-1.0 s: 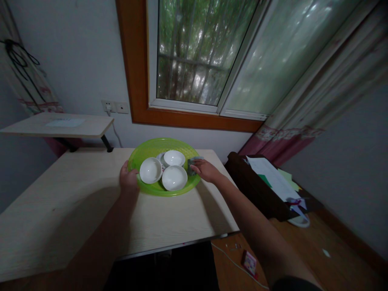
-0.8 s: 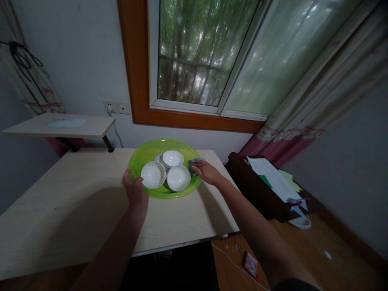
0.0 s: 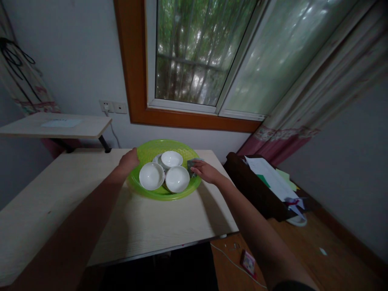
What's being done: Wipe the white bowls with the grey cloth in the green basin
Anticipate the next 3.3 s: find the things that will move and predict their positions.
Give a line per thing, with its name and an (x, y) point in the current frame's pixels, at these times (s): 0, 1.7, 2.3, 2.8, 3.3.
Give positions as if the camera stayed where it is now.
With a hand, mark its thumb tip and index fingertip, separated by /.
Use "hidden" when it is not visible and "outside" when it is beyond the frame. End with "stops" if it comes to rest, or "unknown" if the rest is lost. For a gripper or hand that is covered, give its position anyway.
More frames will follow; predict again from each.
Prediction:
grey cloth: (192, 167) (187, 156) (192, 171) (189, 161) (192, 167)
right hand: (192, 169)/(191, 171) (193, 161)/(189, 162) (189, 174)/(195, 176) (193, 171)/(190, 173) (193, 174)/(194, 175)

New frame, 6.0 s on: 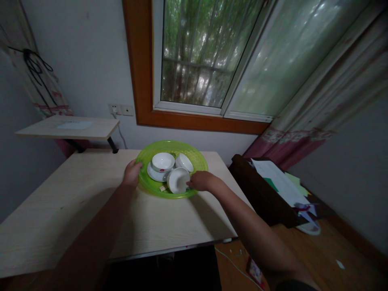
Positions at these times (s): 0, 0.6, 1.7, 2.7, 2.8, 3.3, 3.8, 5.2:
green plastic basin: (172, 170) (172, 172) (166, 179) stops
grey cloth: hidden (184, 188) (181, 154) (181, 152) (181, 152) (180, 150) (158, 155) (160, 154)
white bowl with red mark: (162, 163) (162, 165) (160, 167) (159, 159) (159, 159) (161, 156) hidden (162, 156)
white bowl: (179, 180) (179, 183) (167, 191) stops
left hand: (143, 167)/(144, 163) (144, 169)/(145, 164) (150, 161)/(151, 160) (154, 162)/(158, 156) (154, 162)/(158, 156) (158, 150)/(161, 151) unknown
right hand: (186, 184)/(193, 184) (187, 188)/(188, 190) (182, 150)/(182, 153) (184, 149)/(183, 150) (184, 149)/(183, 150) (183, 147)/(181, 147) (156, 168)/(157, 166) (153, 173)/(154, 158)

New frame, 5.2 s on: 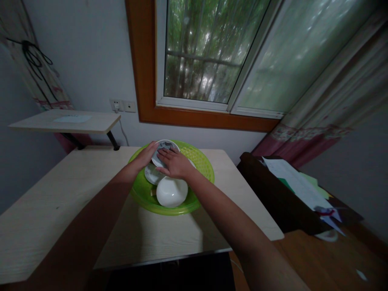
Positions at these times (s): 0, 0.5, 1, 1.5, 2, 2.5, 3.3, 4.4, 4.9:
grey cloth: (164, 150) (163, 154) (163, 151) (170, 146) (163, 155) (166, 149) (161, 158) (165, 152) (162, 154)
right hand: (156, 170)/(157, 155) (161, 164)/(167, 162) (159, 170)/(158, 164) (159, 164)/(163, 152) (160, 166)/(164, 167) (159, 166)/(157, 156) (160, 166)/(164, 167) (161, 167)/(166, 157) (165, 165)/(159, 161)

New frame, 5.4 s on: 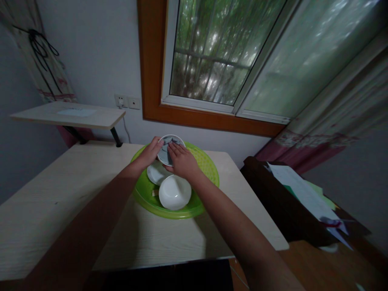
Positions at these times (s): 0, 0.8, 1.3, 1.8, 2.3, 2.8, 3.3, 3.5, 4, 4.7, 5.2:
right hand: (166, 166)/(167, 148) (168, 167)/(160, 158) (169, 164)/(171, 151) (169, 163)/(167, 162) (170, 166)/(166, 150) (165, 167)/(161, 157) (165, 169)/(163, 150) (163, 169)/(162, 151) (162, 167)/(168, 150) (162, 170)/(163, 161) (160, 171)/(161, 154)

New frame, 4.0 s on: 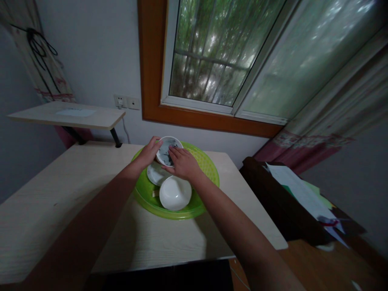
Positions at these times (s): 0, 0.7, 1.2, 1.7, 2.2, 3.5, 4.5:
right hand: (163, 168)/(168, 151) (162, 171)/(163, 161) (160, 172)/(161, 155) (162, 165)/(170, 159) (162, 171)/(162, 159) (168, 164)/(169, 163) (168, 165)/(172, 152)

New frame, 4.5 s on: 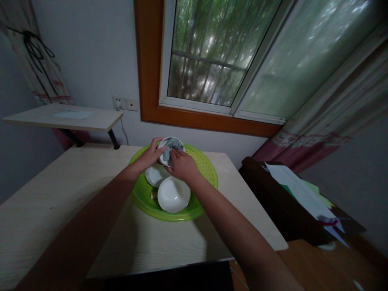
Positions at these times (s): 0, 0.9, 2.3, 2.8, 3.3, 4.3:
grey cloth: (172, 150) (170, 148) (169, 152) (168, 154) (166, 158) (170, 149)
right hand: (167, 166)/(171, 153) (167, 169)/(163, 155) (165, 170)/(162, 154) (164, 168)/(168, 156) (168, 168)/(167, 163) (164, 170)/(159, 154)

